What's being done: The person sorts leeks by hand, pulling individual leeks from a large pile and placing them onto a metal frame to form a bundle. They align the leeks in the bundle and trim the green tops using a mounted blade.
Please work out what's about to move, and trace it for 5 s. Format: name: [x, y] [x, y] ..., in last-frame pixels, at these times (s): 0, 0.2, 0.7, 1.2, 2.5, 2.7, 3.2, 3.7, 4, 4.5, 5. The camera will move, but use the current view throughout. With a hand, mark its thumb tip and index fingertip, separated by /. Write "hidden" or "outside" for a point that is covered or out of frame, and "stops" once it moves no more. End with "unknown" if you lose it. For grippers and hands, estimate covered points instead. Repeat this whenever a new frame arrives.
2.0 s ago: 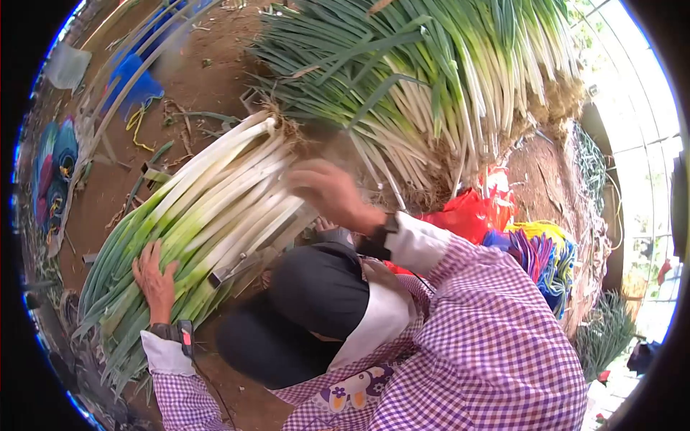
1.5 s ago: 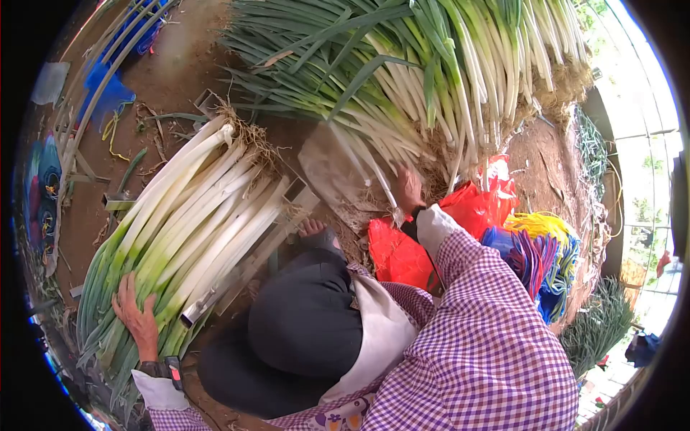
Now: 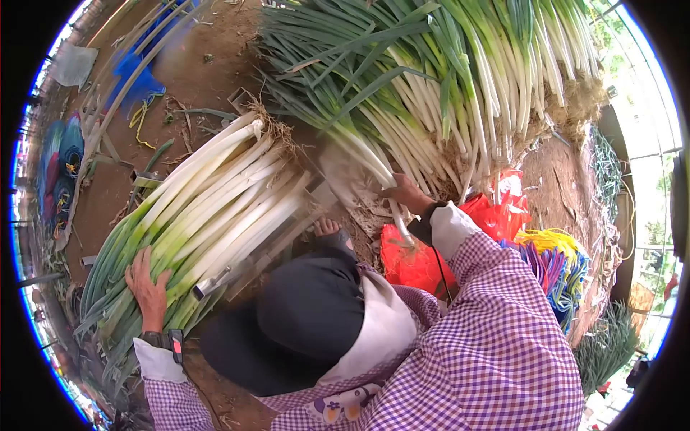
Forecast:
small bunch of leeks: [354, 145] [366, 154] [424, 232] [461, 233] [177, 263] [166, 286] [176, 268] [179, 274] [172, 285] [170, 289] [183, 273]
left hand: [164, 275]/[145, 249] [167, 258]/[143, 228] [440, 221]/[436, 222] [497, 218]/[466, 202] [156, 328]/[155, 325] [157, 316]/[128, 306] [175, 295]/[156, 285] [180, 293]/[156, 284] [169, 301]/[143, 287] [134, 328]/[129, 329] [132, 321]/[121, 318]
right hand: [379, 195]/[382, 187] [400, 208]/[401, 202] [485, 334]/[480, 316] [494, 356]/[494, 335] [252, 197]/[245, 193] [252, 197]/[245, 193] [259, 193]/[254, 189] [248, 241]/[222, 214] stops

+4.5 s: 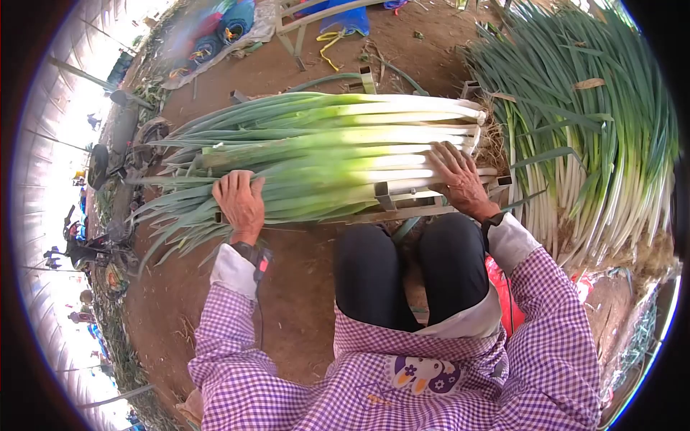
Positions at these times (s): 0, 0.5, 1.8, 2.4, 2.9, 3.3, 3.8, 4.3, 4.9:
small bunch of leeks: [340, 170] [360, 169] hidden hidden hidden hidden hidden hidden hidden
small bunch of leeks: hidden hidden [540, 159] [513, 167] [515, 167] [514, 173] [517, 179] [514, 184] [520, 177]
left hand: [259, 174]/[251, 171] [257, 169]/[247, 158] [317, 146]/[314, 121] stops
right hand: [433, 185]/[431, 150] [430, 187]/[431, 151] [517, 201]/[523, 189] [508, 216]/[512, 211] [504, 219]/[507, 219] [509, 234]/[521, 228] [514, 237]/[518, 238] [505, 247]/[511, 247] [526, 243]/[534, 233]

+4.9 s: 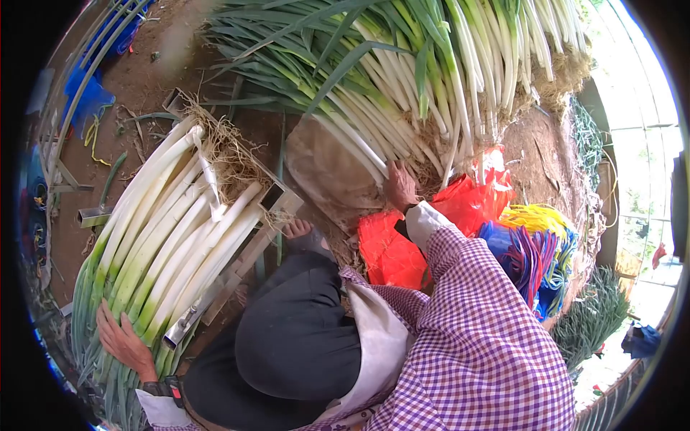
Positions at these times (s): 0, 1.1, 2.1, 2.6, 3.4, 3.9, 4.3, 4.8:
small bunch of leeks: [329, 119] [329, 121] [330, 125] [325, 122] [318, 116] [353, 105] [530, 21] hidden
right hand: [389, 180]/[390, 162] [379, 167]/[380, 161] [386, 198]/[388, 193] [364, 193]/[380, 176] [360, 171]/[369, 152] [444, 158]/[443, 125] unknown

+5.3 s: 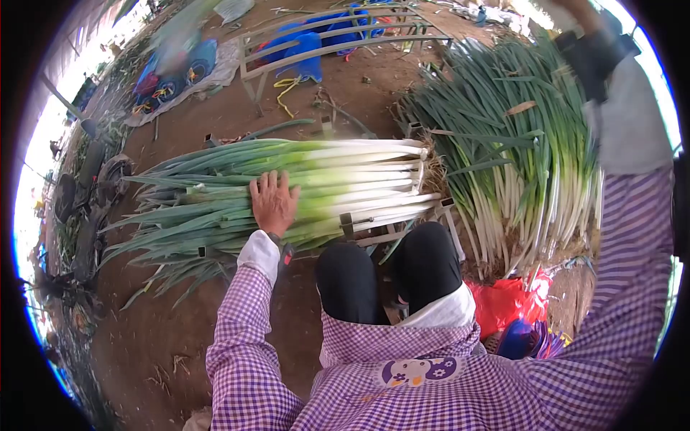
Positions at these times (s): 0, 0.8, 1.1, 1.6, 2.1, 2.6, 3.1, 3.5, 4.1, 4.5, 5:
small bunch of leeks: [426, 106] [302, 156] [310, 151] [319, 153] [314, 154] [314, 151] [321, 150] [321, 150] hidden hidden hidden
left hand: [297, 188]/[284, 174] [297, 190]/[290, 173] [294, 158]/[289, 136] [298, 168]/[294, 144] [303, 171]/[295, 149] [303, 158]/[293, 135] [291, 162]/[283, 144] [286, 160]/[280, 143] [284, 159]/[282, 142] unknown
right hand: outside [373, 163]/[371, 151] [376, 160]/[375, 149] [389, 161]/[390, 145] [391, 151]/[388, 139] [391, 149]/[387, 139] [389, 150]/[388, 142] [435, 164]/[438, 153] [477, 244]/[482, 243] [457, 238]/[464, 236] [451, 240]/[460, 232]

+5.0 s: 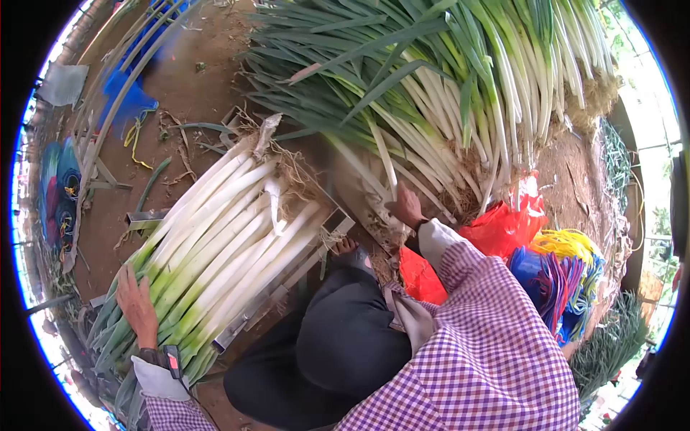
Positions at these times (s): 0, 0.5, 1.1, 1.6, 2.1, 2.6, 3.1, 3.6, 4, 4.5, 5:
pair of leeks: [350, 131] [350, 136] [439, 277] [466, 277] [460, 175] [389, 199] [182, 237] [87, 258] [138, 239] [142, 239] [147, 235]
left hand: [141, 281]/[126, 266] [142, 281]/[126, 269] [443, 317]/[442, 298] [481, 299]/[493, 289] [545, 287]/[543, 252] [494, 357]/[504, 293] unknown
right hand: [388, 203]/[395, 187] [406, 219]/[408, 206] [499, 378]/[496, 357] [502, 393]/[506, 363] [531, 378]/[524, 344] [504, 373]/[511, 345] [471, 350]/[479, 328] [139, 224]/[120, 208] [186, 192]/[174, 183] [195, 189]/[185, 178] [195, 191]/[186, 181]

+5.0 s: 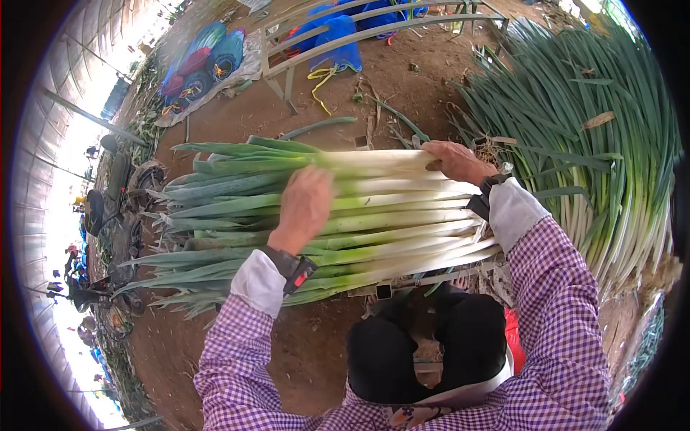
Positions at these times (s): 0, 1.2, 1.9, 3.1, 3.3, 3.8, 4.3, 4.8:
pair of leeks: [321, 161] [318, 164] [322, 166] [321, 168] [321, 168] [326, 166] [355, 163] [369, 161]
left hand: [335, 194]/[330, 172] [308, 143]/[300, 134] [248, 156]/[240, 170] [211, 176]/[210, 175] [219, 180]/[216, 179] [211, 179]/[205, 157] [297, 178]/[299, 151] [307, 177]/[312, 150]
right hand: [428, 167]/[424, 155] [430, 167]/[427, 159] [432, 168]/[427, 160] [432, 169]/[426, 157] [433, 168]/[425, 156] [430, 168]/[425, 158] [438, 158]/[435, 157] [454, 161]/[446, 155]

